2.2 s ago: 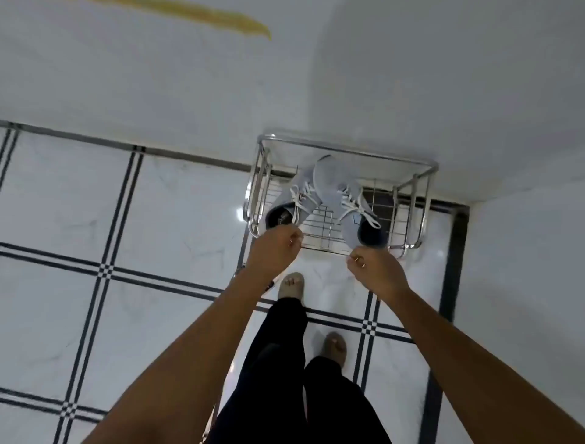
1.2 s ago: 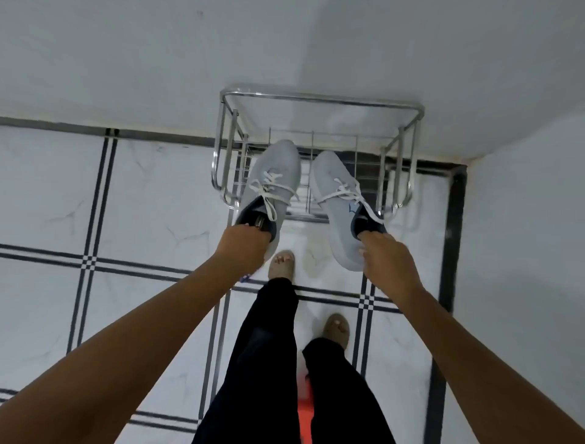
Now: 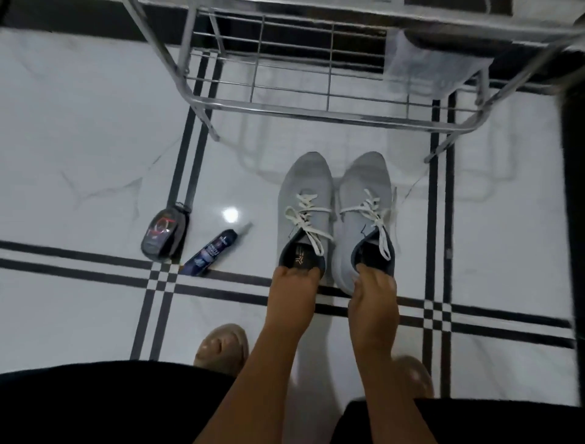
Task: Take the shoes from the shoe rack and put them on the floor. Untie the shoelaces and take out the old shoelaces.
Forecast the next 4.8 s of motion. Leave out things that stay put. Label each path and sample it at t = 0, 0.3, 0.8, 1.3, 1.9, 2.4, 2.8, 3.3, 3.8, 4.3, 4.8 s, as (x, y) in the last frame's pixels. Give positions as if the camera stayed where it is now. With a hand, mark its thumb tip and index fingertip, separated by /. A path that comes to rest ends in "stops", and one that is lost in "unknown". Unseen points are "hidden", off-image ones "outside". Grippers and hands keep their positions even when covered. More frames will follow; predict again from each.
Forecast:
grey sneaker: (305, 216) (303, 231) (290, 319) (292, 320) (293, 322) (286, 329) (296, 324) (300, 323) (301, 321) (284, 322) (287, 322)
grey sneaker: (366, 220) (368, 264) (362, 354) (365, 368) stops
white shoelace: (305, 220) (306, 253) (289, 374) (292, 371) (298, 374) (285, 378) (297, 384) (291, 404) (284, 428) (284, 428) (278, 405)
left hand: (296, 310)/(311, 298) (296, 299)/(309, 290) (303, 404)/(304, 391) (293, 356)/(283, 342) (292, 345)/(304, 342) (250, 338)/(233, 330) (291, 353)/(292, 349) unknown
right hand: (360, 289)/(360, 269) (367, 314)/(355, 296) (356, 381)/(348, 362) (316, 347)/(312, 344) (345, 319)/(334, 308) (287, 369)/(290, 361) (303, 353)/(306, 357) unknown

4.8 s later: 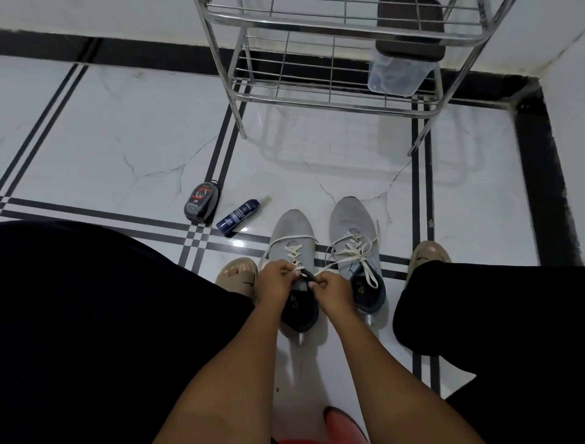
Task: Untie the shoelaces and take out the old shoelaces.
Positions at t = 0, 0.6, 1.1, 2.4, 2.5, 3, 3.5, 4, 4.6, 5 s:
white shoelace: (294, 255) (288, 264) (287, 261) (287, 269) (288, 262) (295, 270) (294, 269) (291, 271) (296, 267) (290, 269)
left hand: (296, 270)/(296, 271) (289, 283)/(282, 273) (288, 278)/(295, 272) (281, 287)/(279, 289) (283, 285)/(282, 287) (280, 281)/(283, 282) (284, 280)/(284, 282) (279, 281)/(282, 286) (295, 282)/(297, 273) (272, 269)/(277, 279)
right hand: (310, 283)/(311, 286) (311, 285)/(311, 285) (310, 286)/(311, 286) (302, 274)/(303, 267) (293, 281)/(292, 278) (335, 248)/(332, 249) (312, 265)/(306, 262) (324, 254)/(316, 256) (333, 262)/(331, 257) (315, 286)/(321, 298)

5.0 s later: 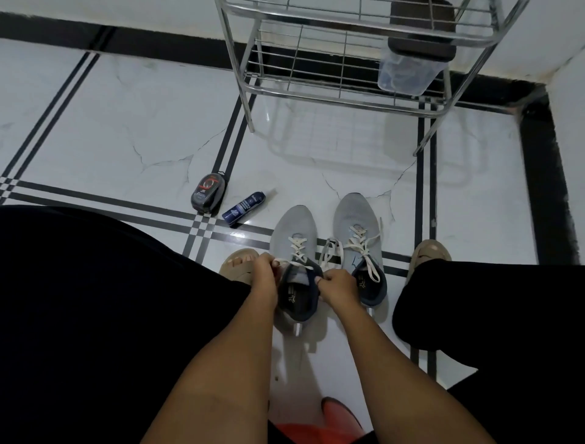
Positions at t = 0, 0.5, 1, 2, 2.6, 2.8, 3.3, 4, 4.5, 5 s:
grey sneaker: (296, 263) (296, 267) (298, 259) (297, 266) (301, 267) (302, 266) (302, 269) stops
left hand: (277, 260)/(282, 269) (272, 254)/(277, 253) (307, 269)/(304, 270) (284, 265)/(276, 261) (291, 262)/(288, 255) (304, 270)/(303, 263) (295, 259)/(297, 267) (307, 264)/(301, 265) (255, 245)/(252, 252) (288, 267)/(287, 272)
right hand: (318, 278)/(323, 290) (316, 282)/(317, 291) (317, 283)/(317, 288) (319, 282)/(321, 289) (304, 275)/(312, 265) (314, 277)/(312, 276) (319, 277)/(316, 274) (315, 279)/(312, 278) (319, 280)/(319, 281) (306, 273)/(299, 269)

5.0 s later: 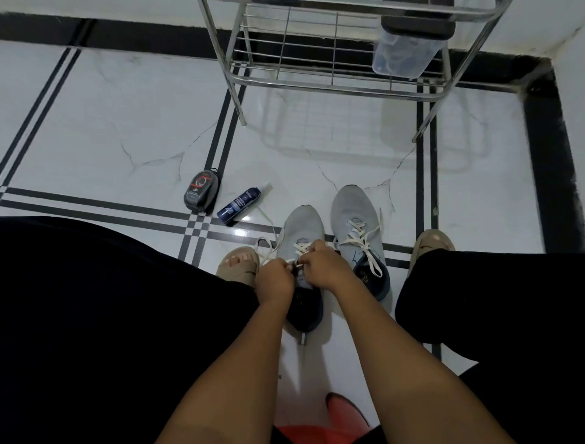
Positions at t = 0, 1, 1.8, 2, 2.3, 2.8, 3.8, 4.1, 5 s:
grey sneaker: (302, 268) (301, 273) (302, 276) (302, 277) (302, 277) (296, 279) (303, 277) (304, 282) (304, 284)
white shoelace: (301, 252) (301, 258) (301, 262) (304, 261) (303, 259) (301, 265) (306, 255) (301, 271) (308, 262)
left hand: (286, 265)/(286, 270) (282, 272)/(282, 274) (287, 276)/(284, 279) (286, 277)/(282, 278) (293, 270)/(293, 272) (281, 270)/(282, 274) (292, 266)/(293, 268) (296, 271)/(297, 274) (295, 272)/(294, 275)
right hand: (305, 270)/(298, 267) (302, 273)/(303, 271) (301, 278)/(306, 274) (329, 225)/(327, 232) (328, 241)/(327, 230) (319, 262)/(318, 267) (304, 257)/(309, 250) (308, 271)/(309, 261) (311, 263)/(311, 268)

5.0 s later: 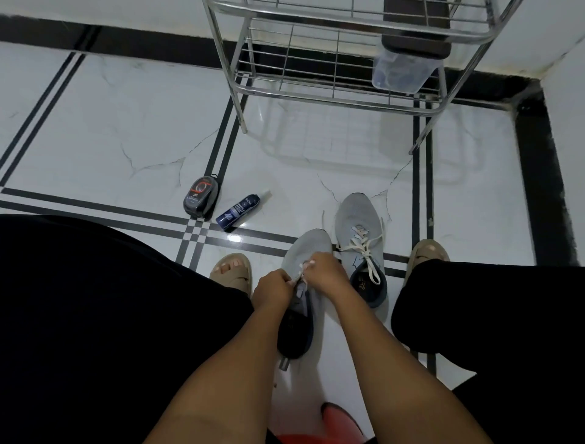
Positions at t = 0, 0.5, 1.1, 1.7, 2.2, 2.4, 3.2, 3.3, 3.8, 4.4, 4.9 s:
grey sneaker: (302, 291) (301, 295) (304, 293) (300, 289) (300, 287) (299, 280) (299, 286) stops
white shoelace: (305, 269) (311, 279) (312, 280) (299, 274) (305, 270) (297, 265) (308, 267) (303, 267) (299, 265) (307, 273) (303, 267)
left hand: (292, 278)/(292, 281) (296, 284)/(286, 275) (297, 280)/(298, 275) (279, 264)/(282, 278) (301, 266)/(298, 269) (241, 243)/(250, 244) (306, 270)/(302, 265) (303, 276)/(299, 273) (276, 251)/(261, 245) (298, 269)/(297, 263) (302, 266)/(292, 269)
right hand: (309, 270)/(309, 275) (331, 227)/(347, 215) (317, 301)/(312, 304) (323, 295)/(322, 297) (320, 288)/(315, 290) (321, 285)/(317, 286) (317, 286)/(312, 289) (318, 286)/(312, 288) (310, 265)/(316, 275) (314, 290)/(309, 289) (318, 285)/(310, 284)

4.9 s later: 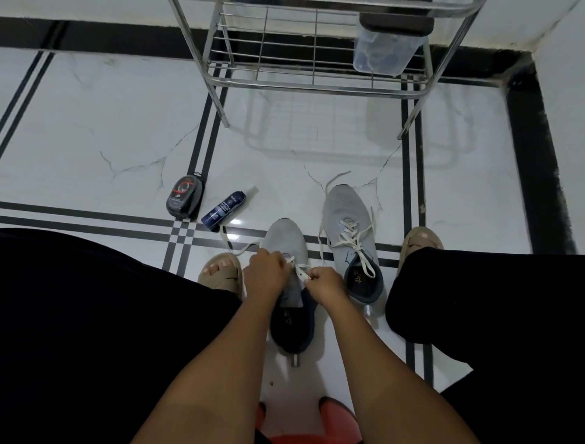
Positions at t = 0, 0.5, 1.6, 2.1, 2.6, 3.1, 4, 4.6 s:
grey sneaker: (291, 286) (289, 286) (295, 287) (294, 286) (291, 287) (290, 291) (296, 297) (294, 295)
white shoelace: (292, 264) (280, 264) (268, 260) (252, 250) (255, 254) (261, 256) (265, 262) (281, 266)
left hand: (291, 263)/(282, 266) (271, 228)/(264, 235) (238, 239)/(236, 246) (285, 265)/(271, 260) (277, 273)/(275, 271) (282, 274)/(284, 278) stops
right hand: (308, 281)/(301, 280) (310, 283)/(302, 283) (319, 287)/(312, 288) (294, 266)/(288, 265) (289, 272)/(283, 266) (291, 267)/(292, 267) (298, 278)/(298, 269) (300, 270)/(300, 277)

